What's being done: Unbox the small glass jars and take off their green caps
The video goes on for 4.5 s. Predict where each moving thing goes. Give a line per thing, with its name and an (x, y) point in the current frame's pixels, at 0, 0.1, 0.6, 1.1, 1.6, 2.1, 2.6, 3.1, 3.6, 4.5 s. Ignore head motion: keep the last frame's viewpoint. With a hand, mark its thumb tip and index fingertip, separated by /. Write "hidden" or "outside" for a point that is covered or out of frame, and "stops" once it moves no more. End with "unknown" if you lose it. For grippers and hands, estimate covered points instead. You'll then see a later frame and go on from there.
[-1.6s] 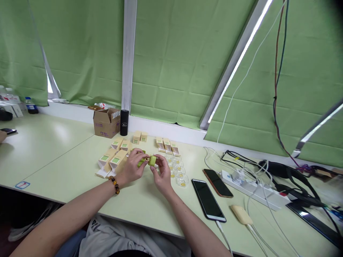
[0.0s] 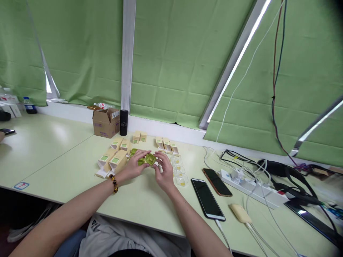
green jar cap: (151, 159) (150, 160) (150, 163) (151, 164) (152, 162) (151, 161) (147, 156) (143, 150) (143, 150) (141, 147)
left hand: (150, 164)/(152, 152) (151, 164)/(152, 154) (151, 166)/(155, 158) (151, 166)/(154, 159) (150, 164)/(153, 158) (149, 164)/(153, 157) (146, 159)/(148, 152) (143, 153)/(142, 145) (144, 153)/(143, 149) (139, 144)/(142, 150)
right hand: (155, 164)/(154, 156) (155, 164)/(153, 158) (156, 164)/(149, 160) (157, 162)/(152, 162) (157, 163)/(152, 163) (157, 163)/(153, 163) (156, 164)/(153, 164) (155, 163)/(152, 163) (151, 168)/(149, 169) (152, 174)/(149, 175)

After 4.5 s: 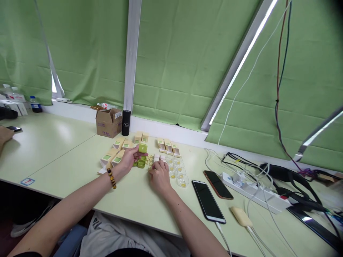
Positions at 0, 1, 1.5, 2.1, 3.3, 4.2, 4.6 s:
green jar cap: (143, 148) (142, 173) stops
left hand: (141, 144)/(143, 150) (141, 175)/(138, 177) (141, 175)/(138, 172) (140, 174)/(139, 170) (138, 143)/(138, 141) (144, 142)/(141, 139) (144, 139)/(144, 137)
right hand: (153, 175)/(150, 176) (154, 175)/(150, 174) (154, 174)/(150, 172) (153, 174)/(150, 174) (148, 176)/(148, 177) (144, 179)/(147, 179) (144, 178)/(147, 178)

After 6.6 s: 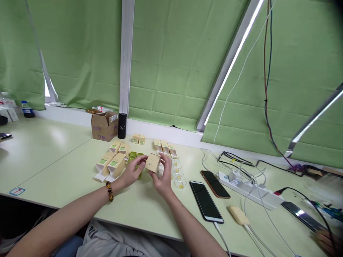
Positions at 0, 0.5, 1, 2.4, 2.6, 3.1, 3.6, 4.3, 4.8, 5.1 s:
green jar cap: hidden hidden hidden hidden hidden hidden (152, 162) (154, 167) (149, 173) (150, 171)
left hand: (146, 163)/(149, 157) (146, 165)/(148, 160) (142, 166)/(146, 156) (143, 167)/(151, 159) (142, 167)/(150, 155) (140, 166)/(153, 157) (140, 163)/(151, 154) (139, 163)/(150, 153) (141, 166)/(153, 158) (139, 164)/(152, 156)
right hand: (152, 170)/(160, 154) (150, 174)/(155, 160) (154, 168)/(160, 155) (168, 161)/(170, 154) (161, 166)/(154, 157) (155, 163)/(153, 162) (157, 162)/(157, 164) (160, 163)/(160, 166) (151, 168)/(153, 171) (153, 166)/(153, 169)

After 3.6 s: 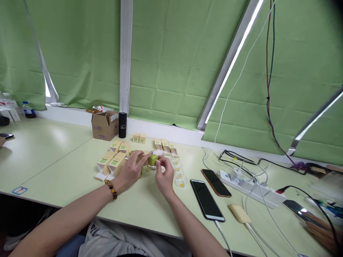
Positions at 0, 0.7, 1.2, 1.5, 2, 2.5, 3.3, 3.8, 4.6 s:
small cream carton with green label: (149, 159) (149, 158) (148, 161) (147, 160) (146, 158) (142, 154) (142, 155) (146, 156) (146, 156)
green jar cap: (153, 161) (155, 166) (149, 172) (151, 170) (152, 167) (158, 184) (165, 194) (157, 178) (155, 180)
small clear glass jar: hidden (150, 168) hidden hidden hidden (153, 179) (156, 185) (154, 184) (153, 186)
left hand: (140, 162)/(151, 153) (140, 162)/(150, 152) (142, 165)/(153, 157) (139, 163)/(152, 155) (138, 161)/(151, 153) (138, 159)/(144, 147) stops
right hand: (157, 161)/(157, 163) (160, 162)/(160, 165) (151, 167)/(154, 170) (154, 164)/(154, 168) (157, 162)/(156, 165) (161, 181)/(159, 183) (164, 187)/(163, 189) (160, 174)/(161, 177) (158, 176)/(158, 178)

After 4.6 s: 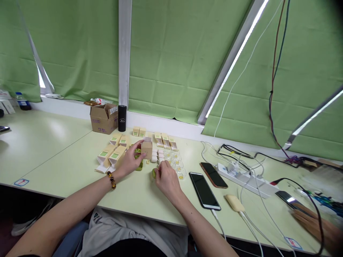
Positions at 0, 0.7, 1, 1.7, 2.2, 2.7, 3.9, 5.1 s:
small cream carton with green label: (146, 150) (148, 148) (151, 148) (152, 148) (152, 149) (152, 148) (148, 156) (146, 132)
left hand: (146, 153)/(144, 141) (142, 148)/(145, 140) (143, 148)/(144, 141) (148, 157)/(147, 144) (147, 160)/(147, 145) (144, 153)/(148, 148) (142, 151)/(142, 144) (147, 132)/(143, 135)
right hand: (158, 169)/(158, 170) (153, 150)/(151, 147) (153, 150)/(151, 148) (152, 153)/(155, 148) (154, 152)/(156, 149) (156, 150)/(155, 149) (159, 156)/(155, 154) (169, 154)/(169, 153)

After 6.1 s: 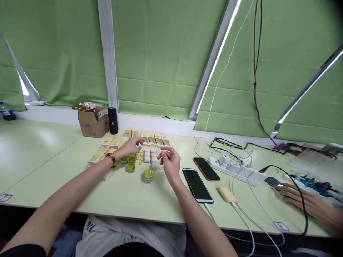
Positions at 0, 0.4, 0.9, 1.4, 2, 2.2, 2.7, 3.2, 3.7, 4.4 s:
green jar cap: (148, 173) (149, 174) (144, 151) (140, 154) (145, 155) (145, 155) (146, 157) (142, 157) (128, 147) (130, 148)
small clear glass jar: (148, 179) (149, 180) (146, 157) (140, 161) (145, 161) (146, 162) (147, 163) (147, 160) (151, 154) (160, 147)
left hand: (142, 148)/(146, 141) (148, 184)/(153, 171) (140, 157)/(146, 146) (138, 158)/(144, 147) (147, 162)/(143, 152) (147, 163)/(142, 152) (146, 163)/(142, 150) (143, 156)/(143, 155) (128, 143)/(127, 145) (131, 145)/(129, 147)
right hand: (161, 150)/(161, 150) (159, 149)/(159, 147) (153, 153)/(151, 153) (144, 162)/(147, 153) (151, 156)/(148, 154) (146, 161)/(144, 154) (150, 159)/(148, 152) (144, 161)/(147, 151) (152, 160)/(153, 148) (166, 149)/(165, 150)

